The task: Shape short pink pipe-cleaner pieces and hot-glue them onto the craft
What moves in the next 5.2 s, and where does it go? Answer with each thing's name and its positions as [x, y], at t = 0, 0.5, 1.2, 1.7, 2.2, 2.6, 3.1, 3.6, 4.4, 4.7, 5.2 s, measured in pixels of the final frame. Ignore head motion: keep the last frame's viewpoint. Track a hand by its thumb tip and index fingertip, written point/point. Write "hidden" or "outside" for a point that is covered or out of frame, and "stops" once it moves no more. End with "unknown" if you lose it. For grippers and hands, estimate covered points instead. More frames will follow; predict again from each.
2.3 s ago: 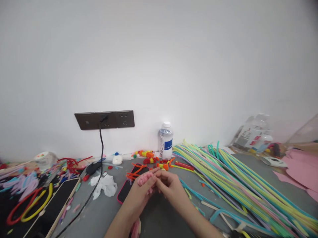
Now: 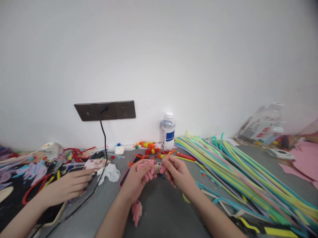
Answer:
pink hot glue gun: [95, 165] [95, 165] [95, 165] [95, 165] [76, 179] [13, 193] hidden [182, 210] outside outside outside
bunch of short pink pipe-cleaner pieces: [148, 170] [164, 200] outside stops
short folded pink pipe-cleaner piece: hidden hidden [154, 174] [78, 187] [87, 187] [54, 188] [102, 230] [144, 229] outside outside outside
left hand: [155, 162]/[156, 164] [168, 206]/[171, 176] [160, 182]/[158, 180] [79, 187]/[82, 190] [92, 182]/[84, 192] [47, 188]/[50, 193] outside/[99, 229] outside/[137, 231] outside outside outside
right hand: [161, 158]/[163, 168] [160, 163]/[172, 177] [153, 173]/[163, 176] [139, 186]/[143, 190] [139, 212]/[141, 207] [144, 207]/[143, 201] [110, 224]/[93, 222] [181, 205]/[158, 196] outside outside/[183, 229] outside

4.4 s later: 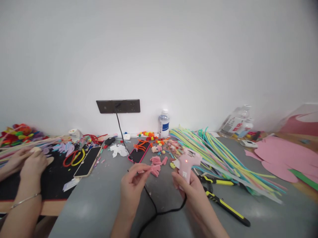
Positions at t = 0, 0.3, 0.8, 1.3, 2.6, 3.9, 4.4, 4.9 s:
pink hot glue gun: [187, 163] [179, 159] [178, 159] [183, 161] [179, 172] [181, 174] [182, 167] [109, 158]
short folded pink pipe-cleaner piece: [151, 169] [159, 172] [159, 174] [154, 171] [149, 166] [147, 166] [142, 167] [132, 221]
left hand: [149, 171]/[151, 170] [154, 176]/[158, 176] [154, 178]/[154, 176] [149, 174]/[149, 175] [144, 169]/[145, 170] [143, 169]/[144, 170] [138, 171]/[137, 172] [122, 221]/[123, 225]
right hand: [173, 171]/[176, 179] [163, 168]/[166, 168] [163, 169]/[167, 172] [179, 165]/[173, 177] [176, 179]/[172, 189] [176, 181]/[171, 192] [178, 171]/[174, 179] [115, 167]/[115, 155]

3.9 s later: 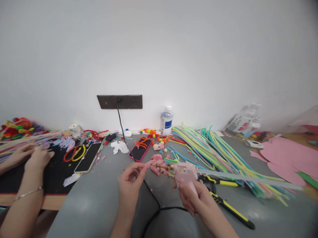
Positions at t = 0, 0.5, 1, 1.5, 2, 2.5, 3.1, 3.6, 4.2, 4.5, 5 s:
pink hot glue gun: [185, 175] [186, 167] [109, 155] [106, 163] stops
short folded pink pipe-cleaner piece: [149, 164] [144, 165] [133, 223] [117, 187] [144, 172] [152, 169] [157, 172] [153, 174] [147, 178] [150, 178] [149, 178]
short folded pink pipe-cleaner piece: [167, 159] [167, 159] [167, 159] [167, 159] [167, 159] [174, 150] [165, 162] [173, 159] hidden hidden hidden
short folded pink pipe-cleaner piece: hidden hidden hidden hidden hidden hidden hidden hidden hidden [166, 155] [170, 164]
left hand: [145, 167]/[145, 168] [139, 169]/[138, 170] [122, 223]/[124, 226] [112, 192]/[112, 190] [141, 174]/[138, 174] [150, 170]/[146, 169] [155, 173]/[154, 175] [149, 176]/[148, 177] [143, 181]/[142, 180] [146, 180]/[144, 181] [146, 180]/[144, 180]
right hand: [179, 181]/[173, 192] [182, 171]/[176, 179] [116, 164]/[116, 152] [131, 162]/[128, 158] [169, 158]/[164, 158] [170, 150]/[171, 153] [165, 163]/[165, 165] [170, 157]/[170, 157] [159, 160]/[161, 162] [165, 156]/[168, 159] [170, 161]/[170, 163]

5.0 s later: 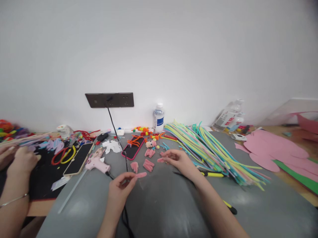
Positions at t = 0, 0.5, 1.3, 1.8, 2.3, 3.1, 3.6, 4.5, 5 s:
short folded pink pipe-cleaner piece: [141, 175] [140, 176] [141, 176] [144, 175] [142, 177] [144, 179] [144, 179] [148, 180] [151, 182]
short folded pink pipe-cleaner piece: hidden hidden [158, 148] [161, 151] [166, 158] [170, 165] [167, 170] [171, 170] [164, 172]
left hand: [137, 178]/[136, 178] [137, 178]/[134, 179] [138, 178]/[136, 179] [141, 178]/[139, 179] [138, 179]/[137, 180] [140, 181]/[138, 182] [139, 182]/[138, 182] [144, 181]/[142, 183] [146, 183]/[146, 185]
right hand: [161, 158]/[162, 160] [152, 153]/[149, 154] [155, 147]/[155, 152] [160, 152]/[159, 150] [164, 156]/[166, 157] [171, 168]/[165, 168] [172, 171]/[162, 173] [168, 168]/[169, 173] [164, 172]/[162, 167]

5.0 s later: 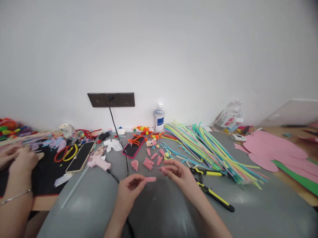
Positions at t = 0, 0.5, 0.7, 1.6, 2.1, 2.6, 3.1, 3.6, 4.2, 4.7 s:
short folded pink pipe-cleaner piece: [151, 179] [155, 183] [155, 182] [153, 181] [155, 182] [157, 183] [157, 184] [157, 186] stops
short folded pink pipe-cleaner piece: [163, 170] [159, 173] [155, 175] [152, 178] [155, 179] [157, 180] [157, 182] stops
left hand: [146, 180]/[146, 183] [151, 183]/[151, 184] [150, 183]/[150, 184] [149, 181]/[149, 183] [151, 181]/[150, 184] [151, 182]/[151, 185] [153, 185]/[152, 186] [151, 185]/[150, 180] [150, 187]/[149, 188] [148, 189]/[143, 170]
right hand: [163, 169]/[161, 165] [158, 172]/[159, 171] [155, 175]/[156, 174] [153, 179]/[154, 180] [155, 182]/[152, 180] [154, 182]/[153, 181] [155, 181]/[155, 184] [155, 183]/[154, 186] [155, 188]/[155, 182] [159, 186]/[159, 186]

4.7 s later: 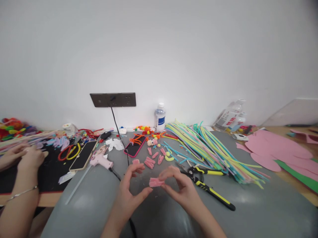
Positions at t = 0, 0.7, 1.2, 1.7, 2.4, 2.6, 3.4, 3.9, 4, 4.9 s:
short folded pink pipe-cleaner piece: [157, 184] [155, 195] [156, 197] [157, 196] [158, 202] [158, 203] [156, 191] [157, 172] [157, 159] [155, 133]
short folded pink pipe-cleaner piece: [157, 180] [156, 191] [157, 194] [159, 193] [162, 198] [162, 198] [158, 189] [159, 171] [158, 158] [156, 132]
left hand: [149, 187]/[144, 168] [157, 197]/[153, 193] [157, 197]/[155, 197] [158, 197]/[154, 195] [155, 200]/[155, 205] [154, 199]/[156, 204] [161, 190]/[154, 190] [161, 171]/[154, 172] [160, 159]/[155, 161] [157, 132]/[153, 134]
right hand: [160, 183]/[160, 183] [159, 190]/[159, 194] [160, 192]/[160, 197] [161, 193]/[162, 194] [161, 196]/[160, 192] [161, 196]/[160, 192] [160, 191]/[161, 194] [161, 171]/[161, 174] [160, 160]/[160, 162] [156, 133]/[157, 135]

